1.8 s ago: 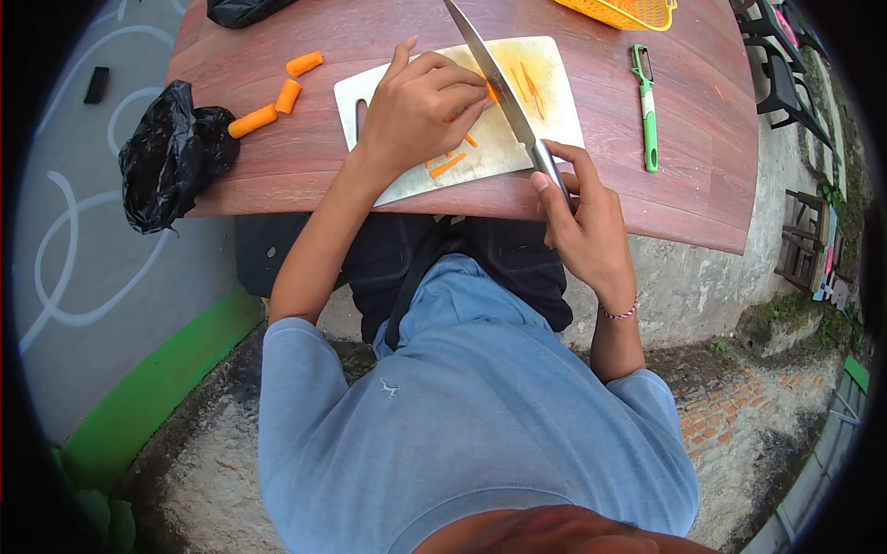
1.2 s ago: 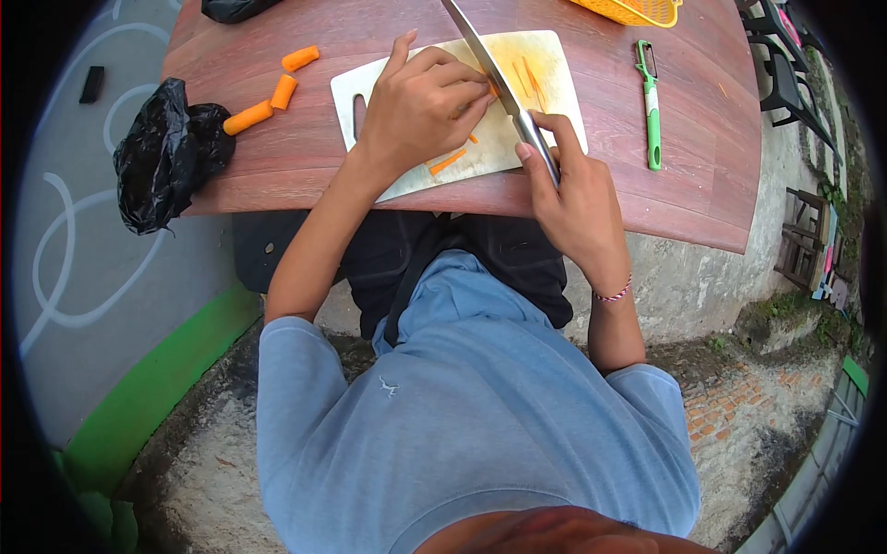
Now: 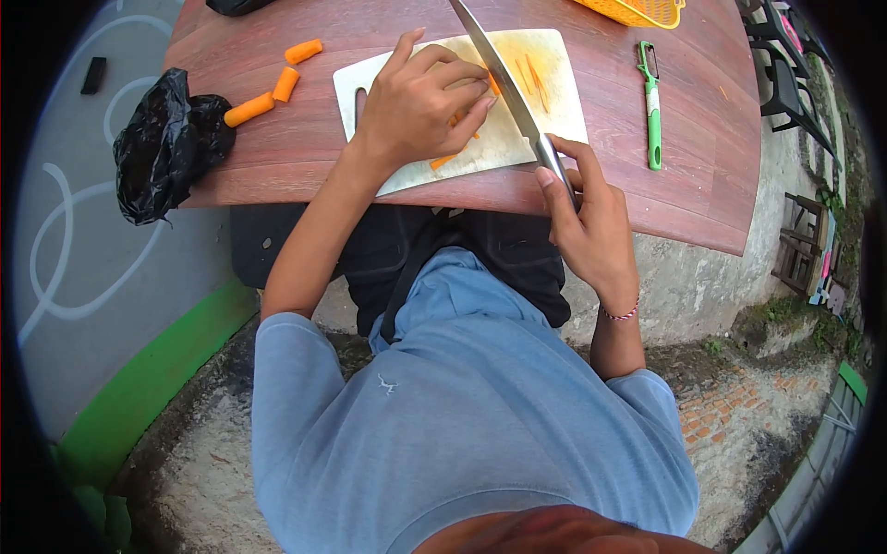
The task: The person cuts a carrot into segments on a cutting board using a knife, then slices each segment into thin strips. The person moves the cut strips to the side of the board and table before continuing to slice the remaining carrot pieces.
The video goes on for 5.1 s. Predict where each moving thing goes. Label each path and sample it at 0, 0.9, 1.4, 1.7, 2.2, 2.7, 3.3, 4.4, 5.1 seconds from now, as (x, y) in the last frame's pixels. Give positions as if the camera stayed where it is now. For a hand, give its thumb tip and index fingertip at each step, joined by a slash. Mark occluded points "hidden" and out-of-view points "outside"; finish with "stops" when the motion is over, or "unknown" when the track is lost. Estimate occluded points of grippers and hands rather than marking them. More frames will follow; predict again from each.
steel kitchen knife: (520, 111) (505, 90) (532, 104) (518, 112) (515, 114) (506, 97) (523, 109) (512, 116) (505, 97)
right hand: (542, 174)/(549, 147) (514, 138)/(528, 114) (545, 165)/(556, 140) (538, 174)/(547, 146) (533, 178)/(544, 149) (516, 145)/(528, 119) (541, 170)/(548, 145) (526, 183)/(539, 153) (512, 146)/(528, 119)

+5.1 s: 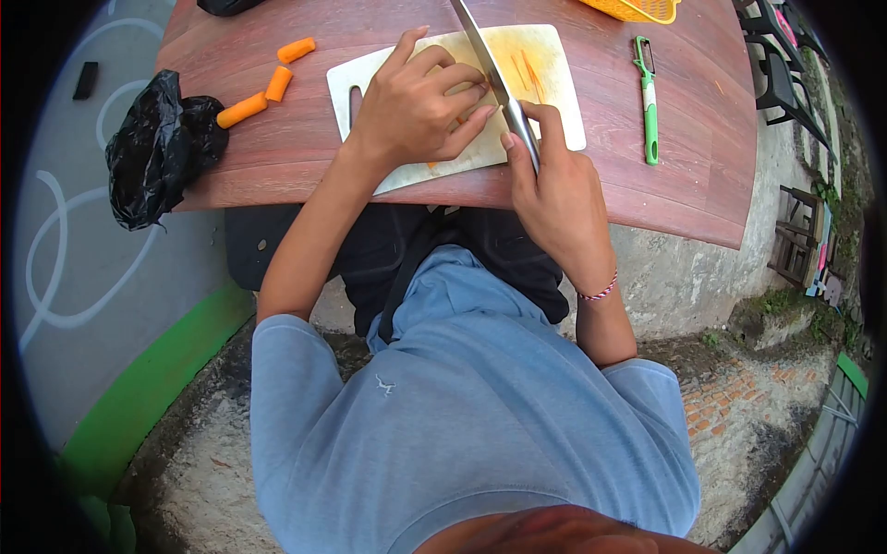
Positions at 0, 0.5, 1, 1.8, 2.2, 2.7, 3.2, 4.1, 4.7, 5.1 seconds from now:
steel kitchen knife: (502, 93) (513, 104) (537, 102) (530, 113) (526, 113) (521, 107) (513, 108) (504, 98) (514, 111) (515, 118)
small carrot slice: hidden (441, 102) (439, 93) (478, 98) (483, 89) stops
left hand: (484, 109)/(478, 93) (474, 91)/(472, 77) (445, 98)/(433, 73) (470, 87)/(458, 74) (469, 82)/(464, 62) (484, 101)/(475, 84) stops
right hand: (510, 142)/(525, 115) (532, 168)/(543, 141) (550, 163)/(561, 139) (544, 177)/(557, 143) (543, 179)/(554, 141) (542, 170)/(548, 141) (537, 170)/(540, 138) (526, 158)/(533, 129) (540, 177)/(545, 144) (540, 184)/(546, 151)

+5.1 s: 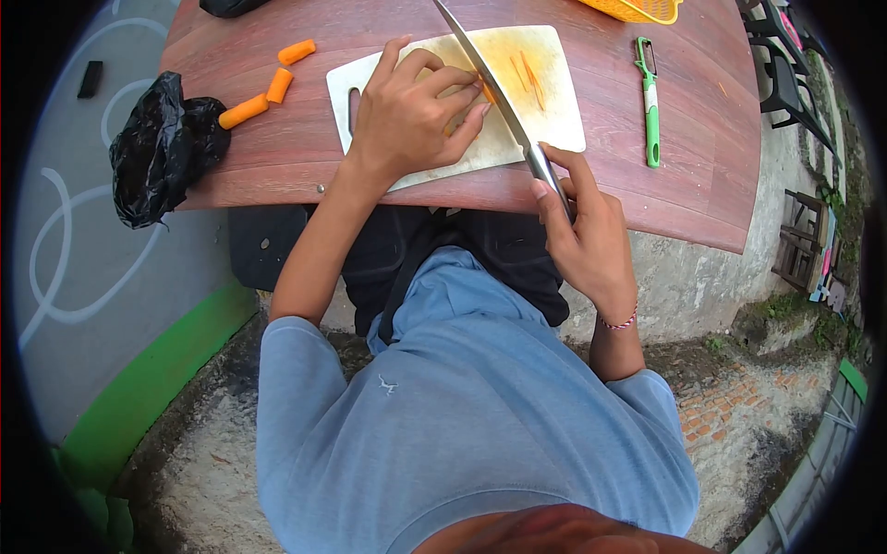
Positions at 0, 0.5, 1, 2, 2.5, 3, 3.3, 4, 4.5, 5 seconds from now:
steel kitchen knife: (513, 120) (496, 94) (524, 102) (502, 114) (504, 108) (509, 115) stops
left hand: (479, 106)/(474, 88) (480, 110)/(476, 90) (481, 110)/(475, 91) (469, 105)/(471, 92) (466, 105)/(474, 88) (467, 105)/(471, 91) (467, 106)/(473, 89) (460, 106)/(476, 89) (468, 107)/(471, 92) (473, 109)/(470, 94)
right hand: (537, 187)/(544, 153) (509, 143)/(519, 117) (540, 164)/(549, 138) (517, 172)/(528, 142) (525, 165)/(534, 135) (532, 176)/(535, 144) (533, 178)/(535, 147) (525, 179)/(532, 144) (525, 182)/(534, 151) (526, 180)/(536, 150)

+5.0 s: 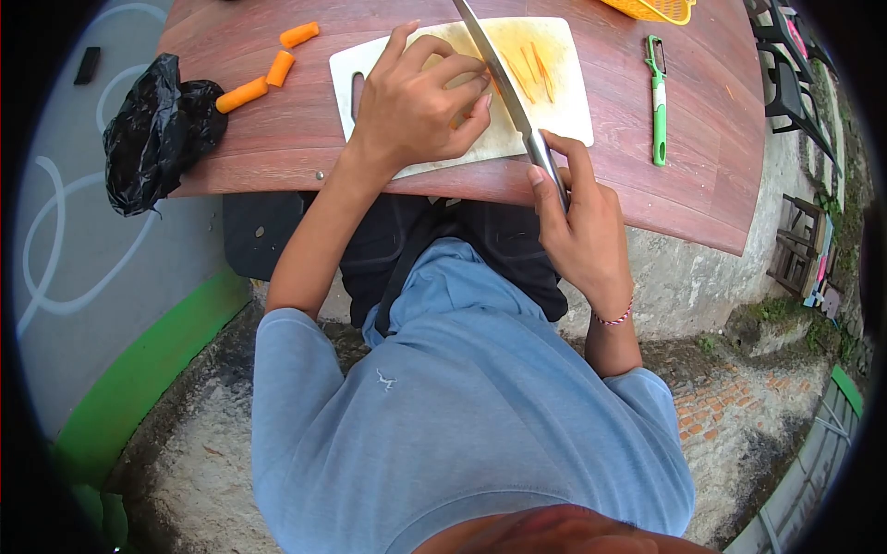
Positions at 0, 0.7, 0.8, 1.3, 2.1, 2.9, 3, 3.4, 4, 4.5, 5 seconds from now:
steel kitchen knife: (516, 109) (515, 109) (515, 110) (514, 110) (523, 111) (545, 110) (538, 111) (519, 113) (523, 110) (525, 118) (521, 118)
bunch of thin carrot strips: (532, 69) (532, 69) (532, 69) (532, 69) (532, 69) (539, 74) (540, 75) (544, 80) (548, 83) (534, 79) (534, 79)
left hand: (482, 98)/(479, 83) (488, 108)/(480, 100) (490, 109)/(480, 101) (482, 94)/(475, 74) (487, 99)/(480, 75) (494, 95)/(502, 62) (509, 119)/(516, 78) (532, 142)/(524, 87) (543, 134)/(544, 89) (465, 133)/(460, 109) (469, 116)/(465, 98)

